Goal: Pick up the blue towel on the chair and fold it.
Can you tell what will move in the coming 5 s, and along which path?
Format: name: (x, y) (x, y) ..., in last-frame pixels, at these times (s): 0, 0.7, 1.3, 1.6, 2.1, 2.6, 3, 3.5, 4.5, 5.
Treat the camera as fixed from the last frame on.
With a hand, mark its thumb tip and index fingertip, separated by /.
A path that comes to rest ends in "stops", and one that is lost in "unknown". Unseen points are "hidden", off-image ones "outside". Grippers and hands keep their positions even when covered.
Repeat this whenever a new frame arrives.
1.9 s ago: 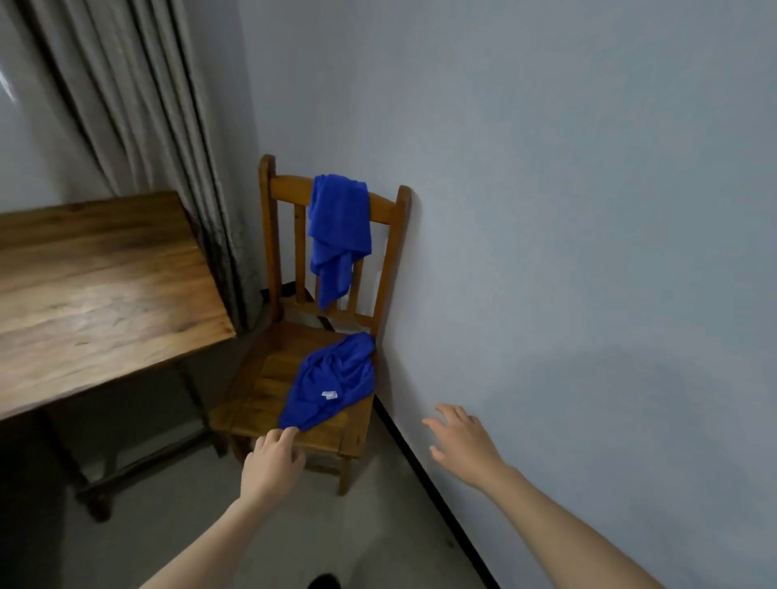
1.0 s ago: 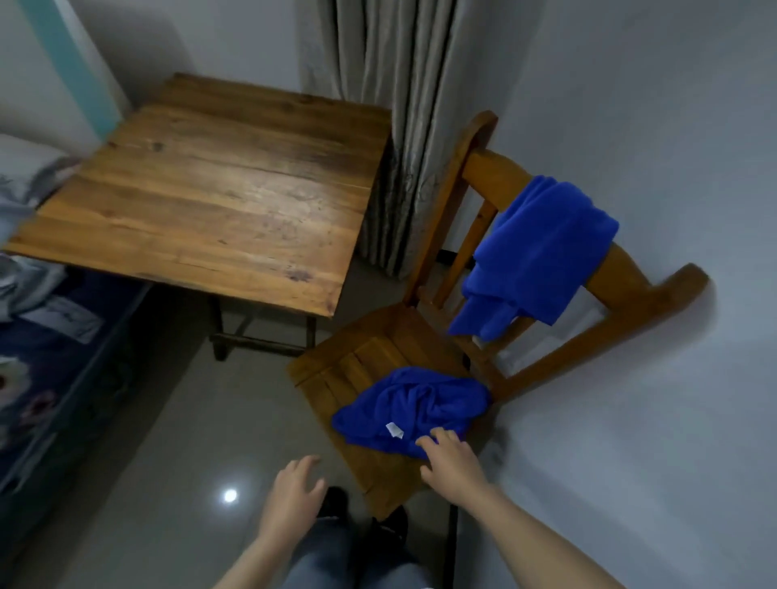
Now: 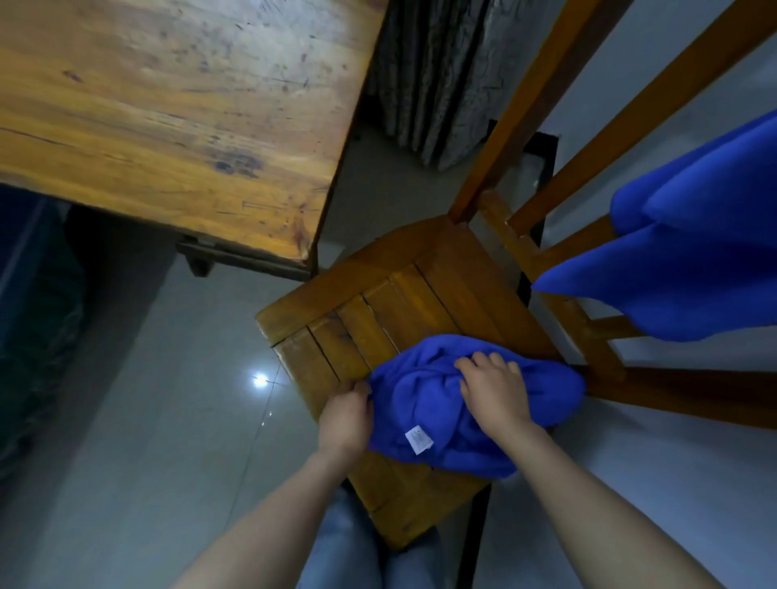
blue towel: (452, 403) (432, 388) hidden hidden hidden hidden hidden hidden (393, 551) (404, 446)
left hand: (368, 394)/(369, 386) (250, 311)/(273, 305) unknown
right hand: (462, 367)/(457, 346) outside unknown

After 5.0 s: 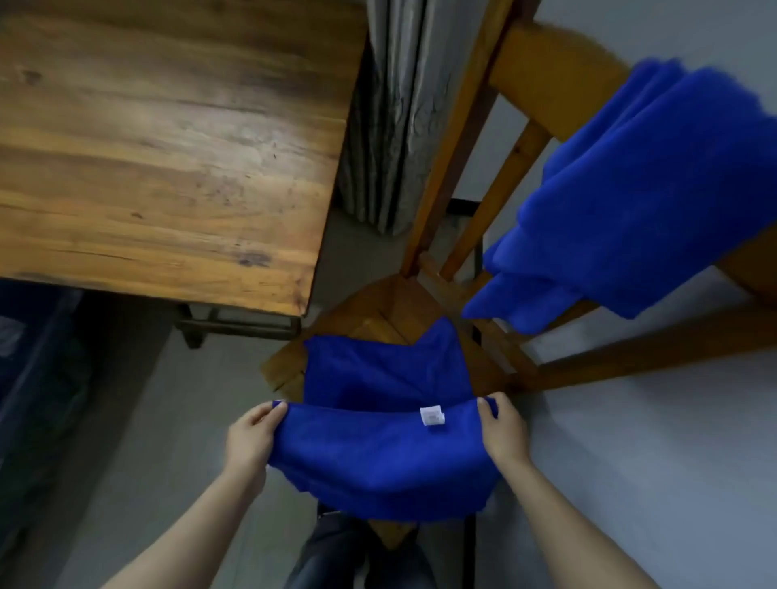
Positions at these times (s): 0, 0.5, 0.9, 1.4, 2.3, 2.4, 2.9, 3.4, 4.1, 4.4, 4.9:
blue towel: (384, 437) (393, 424) (390, 420) (387, 411) (381, 401) (378, 398) (381, 406) (388, 438) stops
left hand: (288, 404)/(291, 404) (324, 362)/(305, 349) (312, 347)/(315, 344) (323, 390)/(309, 373) (293, 351)/(299, 345) (294, 334)/(299, 333) (304, 350)/(308, 349) (296, 390)/(301, 384) (312, 385)/(318, 377) (327, 377)/(323, 384) (315, 380)/(315, 382)
right hand: (480, 396)/(477, 405) (452, 356)/(461, 341) (450, 343)/(451, 347) (443, 373)/(454, 358) (461, 337)/(463, 336) (456, 330)/(461, 330) (450, 359)/(449, 357) (470, 398)/(470, 394) (468, 389)/(471, 380) (473, 387)/(470, 386) (477, 404)/(470, 394)

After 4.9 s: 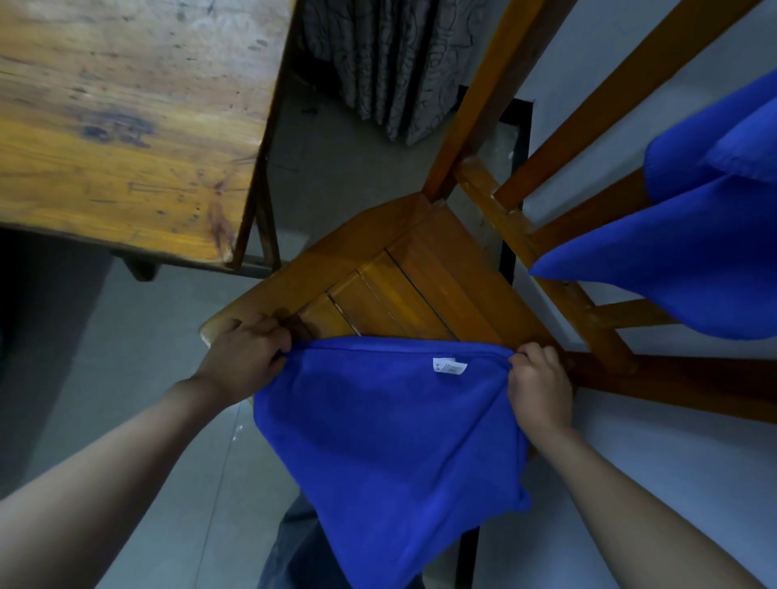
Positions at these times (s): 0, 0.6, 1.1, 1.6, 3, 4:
blue towel: (393, 441) (393, 472) (370, 574) outside (399, 505) (395, 444)
left hand: (283, 351)/(284, 354) (256, 416)/(257, 423) outside unknown
right hand: (523, 394)/(516, 382) (554, 426)/(550, 414) (617, 510)/(613, 501) outside outside (548, 409)/(538, 396)

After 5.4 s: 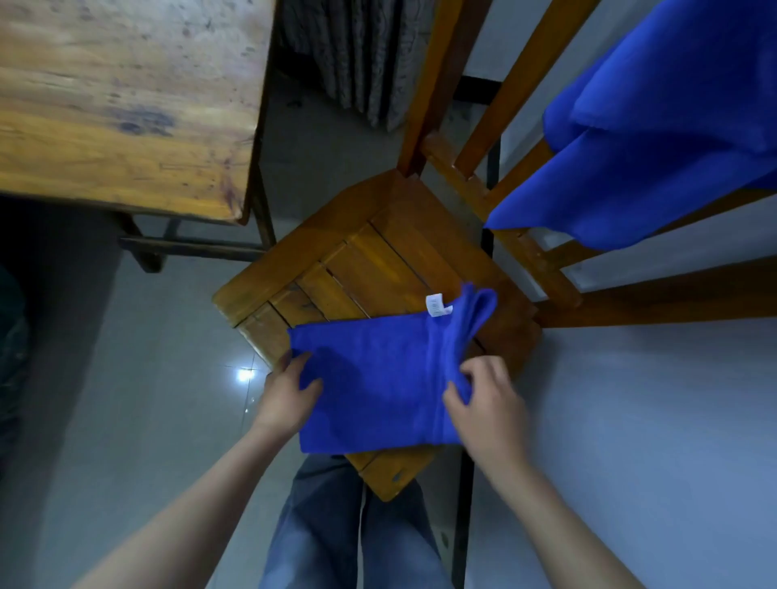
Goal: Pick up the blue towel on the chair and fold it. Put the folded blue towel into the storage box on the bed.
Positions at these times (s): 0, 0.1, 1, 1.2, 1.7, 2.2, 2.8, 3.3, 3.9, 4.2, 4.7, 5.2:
blue towel: (386, 381) (359, 381) (352, 388) (352, 388) (352, 388) (352, 388) (366, 407) (416, 443) hidden hidden hidden hidden
left hand: (318, 375)/(306, 348) (306, 365)/(301, 344) (299, 362)/(287, 324) (341, 383)/(326, 338) (345, 369)/(325, 328) (319, 474)/(336, 410) (303, 484)/(335, 430) (321, 492)/(362, 419) unknown
right hand: (450, 379)/(459, 371) (383, 396)/(391, 385) (349, 415)/(364, 381) (363, 392)/(377, 339) (363, 380)/(375, 332) (379, 470)/(369, 415) (394, 472)/(378, 447) (482, 454)/(475, 448) unknown

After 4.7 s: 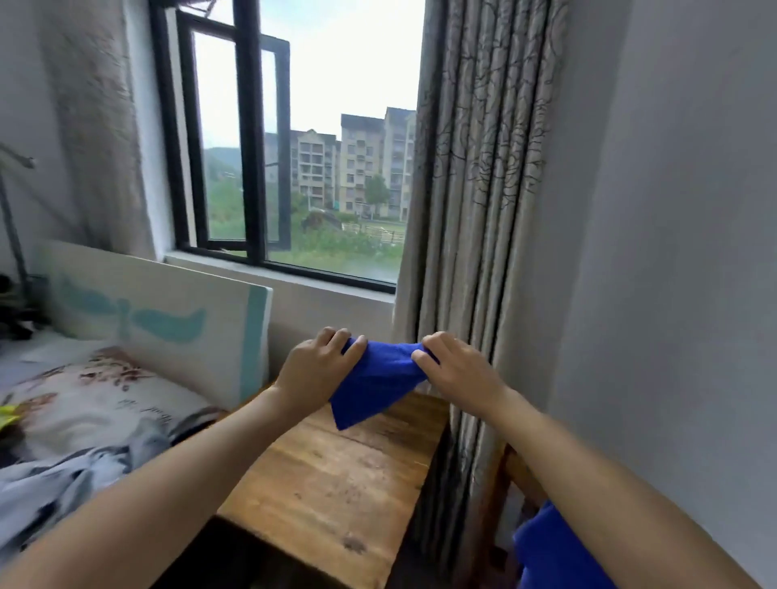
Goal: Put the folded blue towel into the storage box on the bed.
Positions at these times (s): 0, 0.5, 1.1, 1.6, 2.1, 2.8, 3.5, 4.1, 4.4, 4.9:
blue towel: (374, 379) (107, 518) outside outside outside outside outside outside outside outside
left hand: (328, 376)/(352, 341) (20, 532)/(53, 476) unknown
right hand: (431, 358)/(420, 350) (183, 443)/(171, 443) outside outside outside outside outside outside outside outside

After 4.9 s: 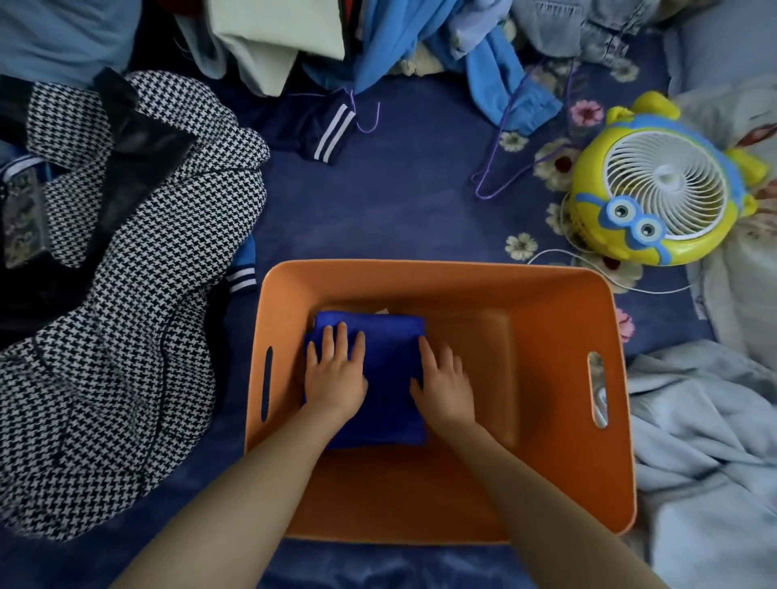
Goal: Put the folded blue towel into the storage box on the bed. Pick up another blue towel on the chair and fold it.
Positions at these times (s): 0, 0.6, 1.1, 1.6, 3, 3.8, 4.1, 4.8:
left hand: (365, 368)/(359, 325) (399, 420)/(420, 341) outside unknown
right hand: (413, 371)/(425, 329) (566, 484)/(567, 408) outside unknown

